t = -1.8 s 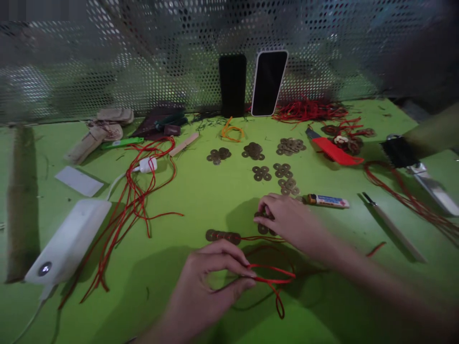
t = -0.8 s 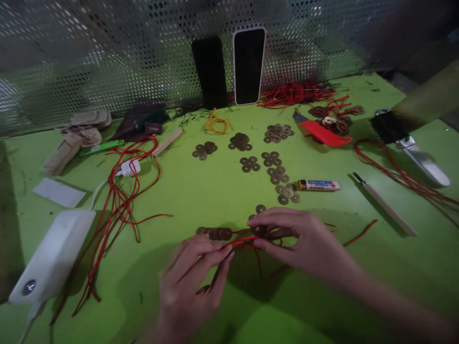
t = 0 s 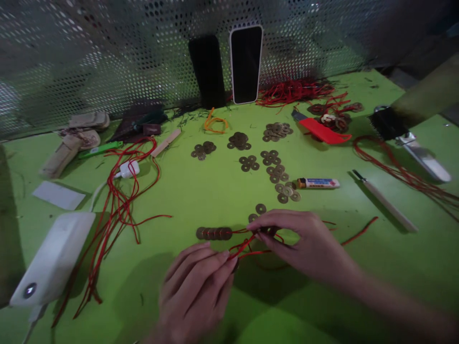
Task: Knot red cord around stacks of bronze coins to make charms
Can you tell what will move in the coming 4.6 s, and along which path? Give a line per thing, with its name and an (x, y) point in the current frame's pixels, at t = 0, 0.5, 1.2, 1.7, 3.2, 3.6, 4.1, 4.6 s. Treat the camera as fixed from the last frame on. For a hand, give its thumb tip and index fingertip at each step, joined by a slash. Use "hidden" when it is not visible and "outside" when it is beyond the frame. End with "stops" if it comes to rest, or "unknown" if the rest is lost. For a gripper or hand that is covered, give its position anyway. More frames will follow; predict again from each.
red cord with tied coin: (244, 248) (244, 246) (249, 250) (249, 262) (255, 262) (255, 270) (243, 262) (243, 257)
bronze coin: (263, 231) (262, 234) (261, 234) (253, 232) (230, 258) (233, 259) (234, 259) (235, 254)
left hand: (230, 258)/(239, 262) (228, 257)/(237, 260) (238, 266)/(247, 268) (233, 261)/(241, 263) (231, 260)/(235, 258) (233, 261)/(234, 258) (234, 262)/(238, 261) (234, 258)/(234, 257)
right hand: (261, 233)/(243, 229) (265, 237)/(239, 232) (264, 236)/(242, 234) (260, 235)/(243, 227) (290, 201)/(286, 193) (391, 138)/(400, 135) (246, 267)/(243, 263) (249, 252)/(247, 258)

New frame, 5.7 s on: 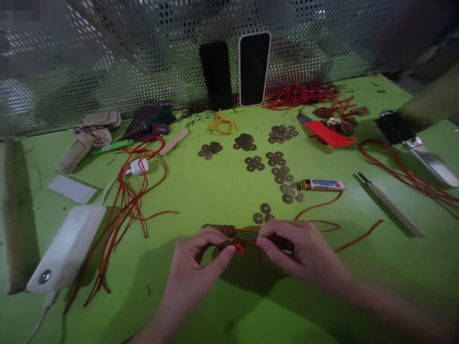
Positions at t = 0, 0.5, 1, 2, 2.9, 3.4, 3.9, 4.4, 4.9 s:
red cord with tied coin: (242, 248) (247, 240) (243, 252) (256, 245) (279, 255) (256, 257) (256, 259) (256, 262) (255, 265)
bronze coin: (233, 245) (228, 235) (238, 250) (241, 267) (247, 270) (239, 254) (238, 255) (240, 259) (240, 259)
left hand: (233, 247)/(232, 248) (224, 243)/(218, 243) (239, 256)/(236, 255) (238, 270)/(232, 267) (244, 276)/(236, 275) (239, 262)/(231, 262) (240, 262)/(229, 265) (241, 268)/(232, 268) (240, 268)/(232, 267)
right hand: (260, 242)/(263, 251) (265, 261)/(270, 274) (252, 256)/(243, 244) (277, 207)/(260, 201) (311, 187)/(311, 179) (269, 234)/(258, 238) (271, 234)/(257, 240) (265, 236)/(255, 239) (258, 248)/(250, 246)

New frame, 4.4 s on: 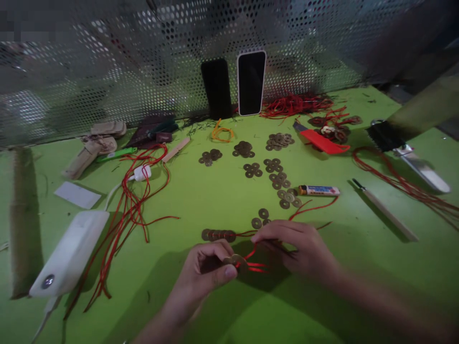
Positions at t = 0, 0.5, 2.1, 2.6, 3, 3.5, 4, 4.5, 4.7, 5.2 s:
red cord with tied coin: (254, 266) (253, 268) (267, 242) (273, 241) (270, 254) (249, 254) (249, 253) (255, 265) (257, 257) (255, 256)
bronze coin: (238, 262) (238, 262) (235, 251) (236, 249) (241, 254) (242, 256) (241, 254) (246, 261) (249, 255) (248, 255)
left hand: (239, 270)/(230, 271) (238, 271)/(230, 270) (235, 255)/(226, 264) (234, 253)/(224, 262) (238, 260)/(228, 267) (240, 262)/(229, 270) (238, 260)/(229, 270) (247, 269)/(235, 274) (247, 274)/(241, 251) (239, 261)/(239, 253)
right hand: (262, 240)/(253, 243) (256, 252)/(248, 250) (325, 213)/(322, 216) unknown

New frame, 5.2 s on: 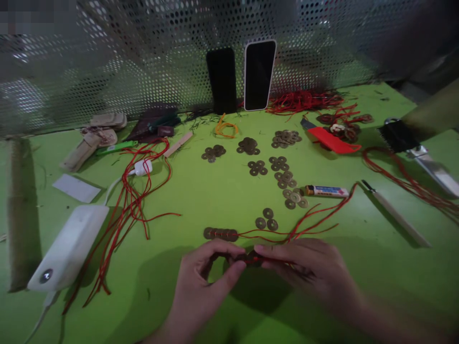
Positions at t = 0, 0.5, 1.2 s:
left hand: (243, 263)/(243, 254) (248, 269)/(239, 239) (250, 275)/(243, 245)

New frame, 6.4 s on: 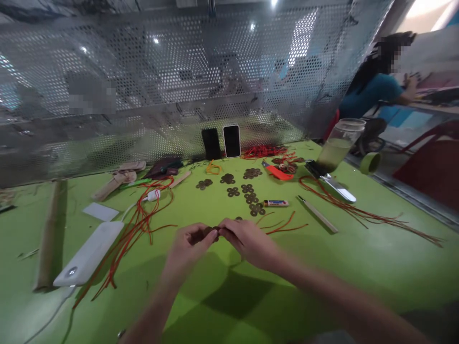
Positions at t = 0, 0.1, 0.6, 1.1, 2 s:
red cord with tied coin: (219, 232) (220, 231) (228, 228) (226, 233) (224, 238)
left hand: (218, 233)/(216, 238) (218, 232)/(217, 236) (222, 231)/(224, 233) (224, 243)/(223, 228) (223, 246)/(224, 229)
right hand: (220, 231)/(222, 239) (223, 231)/(225, 235) (231, 227)/(232, 231) (229, 231)/(231, 240) (230, 235)/(232, 245)

